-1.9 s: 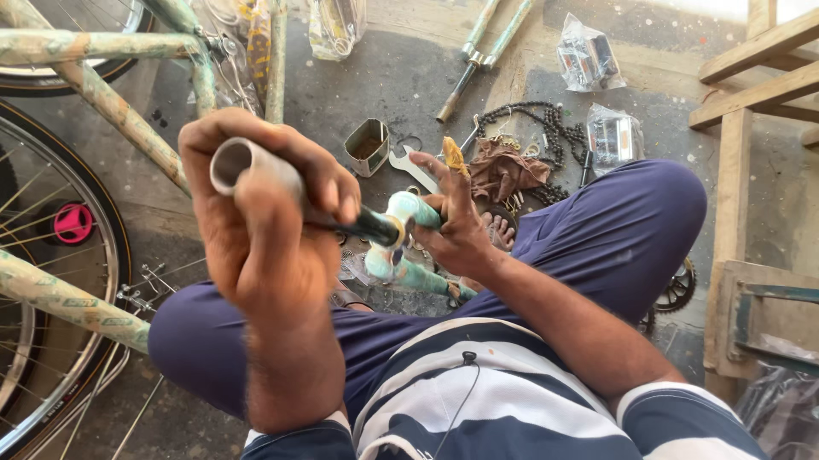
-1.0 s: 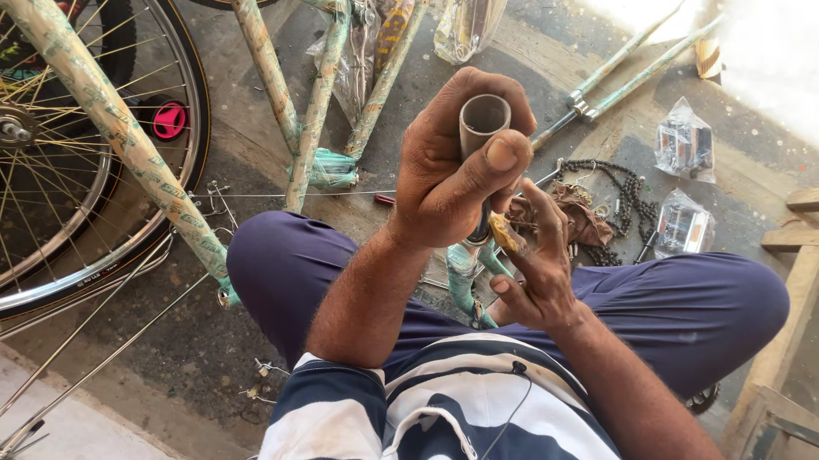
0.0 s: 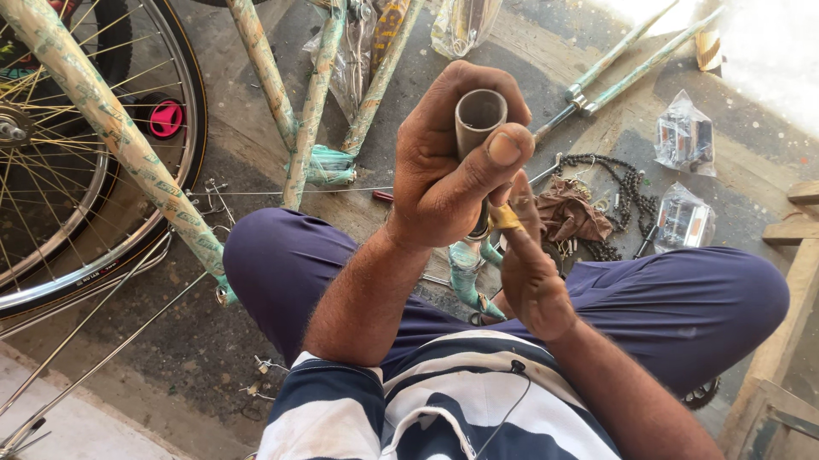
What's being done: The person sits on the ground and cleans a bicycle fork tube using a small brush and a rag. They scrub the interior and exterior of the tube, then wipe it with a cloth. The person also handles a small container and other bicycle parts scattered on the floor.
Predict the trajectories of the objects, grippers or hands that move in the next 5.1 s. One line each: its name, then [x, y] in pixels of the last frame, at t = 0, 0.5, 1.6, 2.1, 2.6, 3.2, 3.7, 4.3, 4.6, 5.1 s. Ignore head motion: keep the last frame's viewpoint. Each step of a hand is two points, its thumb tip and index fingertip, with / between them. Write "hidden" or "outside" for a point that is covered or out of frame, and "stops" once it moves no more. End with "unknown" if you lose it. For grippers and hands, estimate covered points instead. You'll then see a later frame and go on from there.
mint-green bicycle fork with steel steerer tube: [475, 234] [474, 237] [489, 222] [521, 211] [567, 199] [467, 244] [456, 238] [462, 213] [462, 215] [466, 136]
left hand: [508, 144]/[512, 121] [513, 154]/[514, 110] [485, 101]/[494, 110] [470, 109]/[495, 120] [499, 210]/[489, 167] [364, 186]/[416, 169] [411, 142]/[430, 139] [442, 107]/[427, 117] [422, 93]/[414, 108] [267, 50]/[312, 69]
right hand: [559, 284]/[499, 212] [517, 295]/[526, 198] [479, 301]/[514, 228] [500, 292]/[523, 215] [600, 323]/[637, 217] [494, 369]/[490, 253] [541, 307]/[530, 188] [478, 331]/[480, 250] [444, 313]/[486, 230] [550, 292]/[627, 229]

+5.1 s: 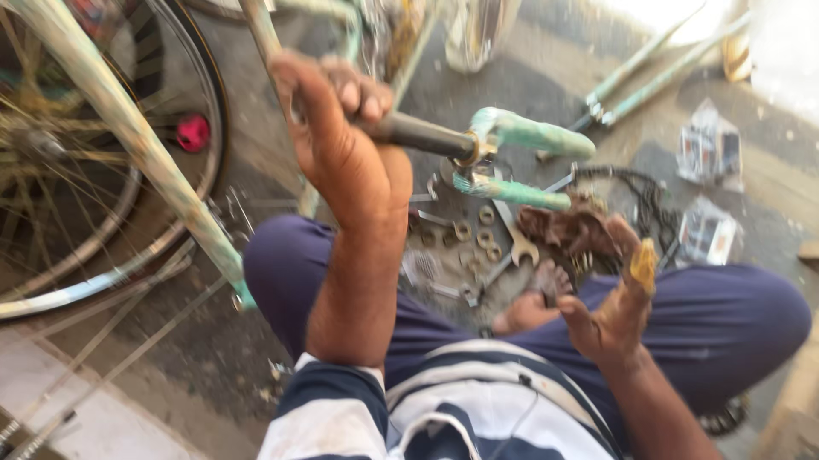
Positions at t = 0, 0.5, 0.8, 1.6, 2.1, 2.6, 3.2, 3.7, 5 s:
mint-green bicycle fork with steel steerer tube: [476, 151] [406, 93] [432, 99] [434, 191] [434, 196] [435, 192] [421, 185] [411, 185] [413, 188]
left hand: [293, 75]/[332, 90] [311, 55]/[306, 65] [379, 60]/[355, 62] [432, 228]/[422, 199] [442, 231]/[426, 209] [447, 233]/[422, 210] [442, 225]/[411, 208] [441, 216]/[403, 208] [445, 218]/[407, 211]
right hand: [561, 302]/[638, 241] [548, 273]/[592, 229] [533, 259]/[559, 212] [439, 247]/[414, 201] [438, 289]/[435, 218] [434, 319]/[449, 224] [425, 304]/[426, 217] [455, 327]/[449, 235] [436, 330]/[444, 238]

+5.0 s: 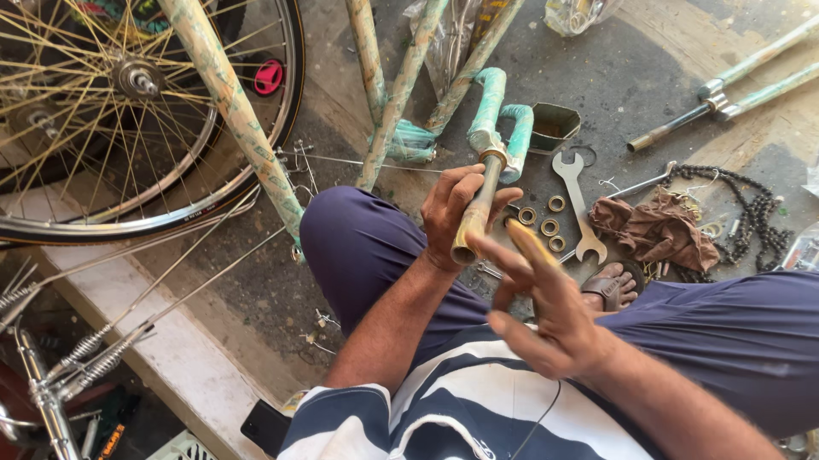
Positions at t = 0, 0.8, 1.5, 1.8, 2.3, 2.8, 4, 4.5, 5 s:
mint-green bicycle fork with steel steerer tube: [494, 157] [492, 160] [491, 164] [490, 163] [486, 163] [486, 162] [505, 152] [460, 120] [431, 114]
left hand: [522, 194]/[483, 182] [522, 195]/[489, 182] [526, 198]/[488, 195] [504, 196]/[487, 186] [529, 194]/[485, 192] [526, 197]/[487, 191] [519, 201]/[517, 175] [479, 156]/[456, 130] [443, 151]/[418, 135]
right hand: [495, 312]/[524, 220] [506, 321]/[543, 240] [522, 263]/[495, 227] [530, 231]/[517, 200] [541, 293]/[514, 220] [493, 294]/[533, 212] [554, 317]/[584, 237] [607, 158]/[590, 125] [558, 138]/[559, 137]

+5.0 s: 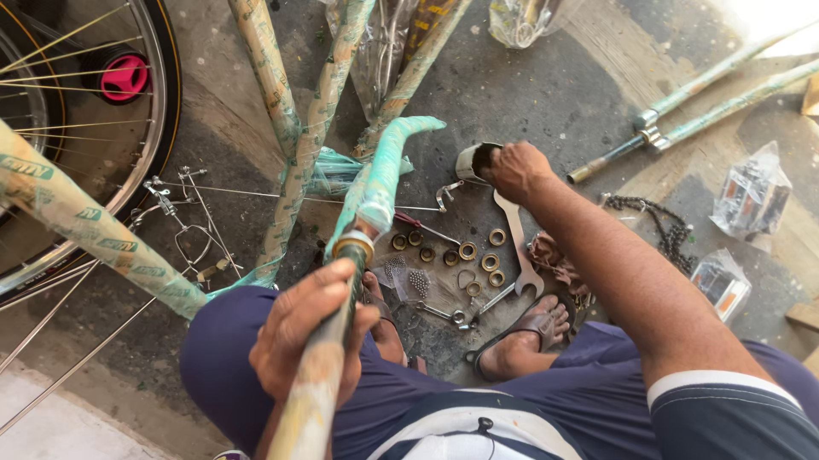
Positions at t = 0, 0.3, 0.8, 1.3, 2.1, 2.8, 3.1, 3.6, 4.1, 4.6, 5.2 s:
mint-green bicycle fork with steel steerer tube: [354, 245] [350, 240] [348, 251] [375, 256] [391, 332] [392, 328] [407, 332] [474, 315] [464, 332] [459, 333] [480, 329]
left hand: [374, 303]/[335, 285] [371, 318]/[334, 292] [362, 340]/[326, 309] [389, 306]/[358, 285] [426, 358]/[393, 368] [427, 358]/[398, 365] [441, 359]/[417, 365] [472, 370]/[508, 343] [455, 364]/[454, 351] [462, 373]/[456, 363] [474, 365]/[485, 343]
right hand: [506, 179]/[506, 176] [473, 213]/[490, 189] [466, 201]/[483, 190] [536, 256]/[530, 198] outside outside outside/[506, 438] outside/[621, 347] outside/[570, 393] outside/[515, 416] outside/[585, 403]

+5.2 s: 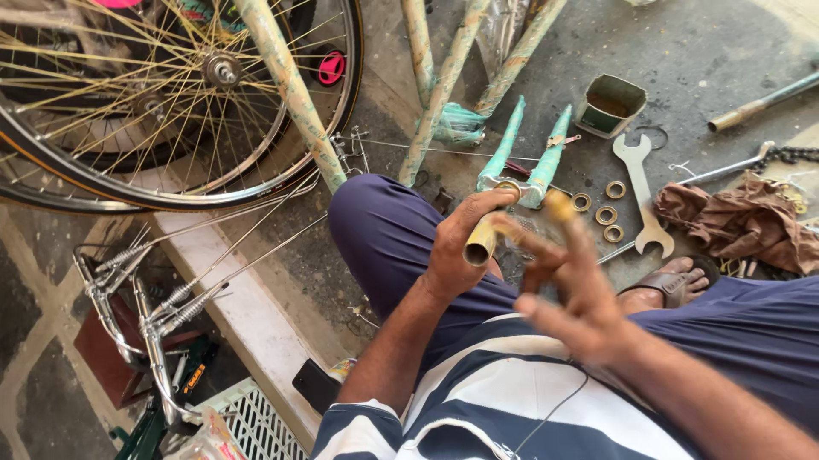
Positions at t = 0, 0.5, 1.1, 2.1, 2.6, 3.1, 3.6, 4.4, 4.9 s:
mint-green bicycle fork with steel steerer tube: [508, 190] [542, 184] [644, 205] [656, 225] [646, 225] [647, 224] [649, 225] [651, 220] [654, 218]
left hand: [508, 228]/[507, 194] [547, 217]/[556, 186] [681, 251]/[706, 227] [691, 273]/[716, 254] [687, 274]/[713, 252] [690, 272]/[714, 253] [692, 273]/[717, 254] [691, 276]/[720, 252] [690, 259]/[717, 245]
right hand: [522, 311]/[563, 204] [596, 315]/[647, 185] [761, 379]/outside [696, 376]/[754, 289] [692, 367]/[742, 288] [767, 399]/[802, 330] [712, 351]/[698, 302] [739, 374]/[721, 306] [676, 377]/[759, 321]

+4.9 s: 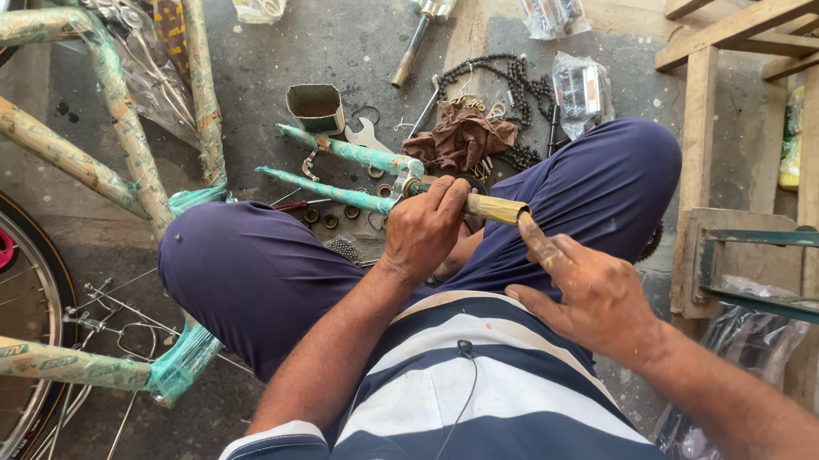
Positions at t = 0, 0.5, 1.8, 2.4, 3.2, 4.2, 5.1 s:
mint-green bicycle fork with steel steerer tube: [411, 188] [412, 189] [407, 183] [405, 179] [408, 182] [402, 175] [404, 169]
left hand: [456, 200]/[463, 180] [459, 206]/[465, 178] [460, 196]/[460, 172] [460, 188]/[459, 167] [460, 194]/[466, 173] [454, 179]/[453, 158] [458, 176]/[456, 152]
right hand: [512, 299]/[523, 217] [510, 287]/[531, 166] [537, 298]/[593, 198] [521, 281]/[577, 212] [589, 190]/[532, 162] [449, 290]/[508, 208] [571, 327]/[597, 191]

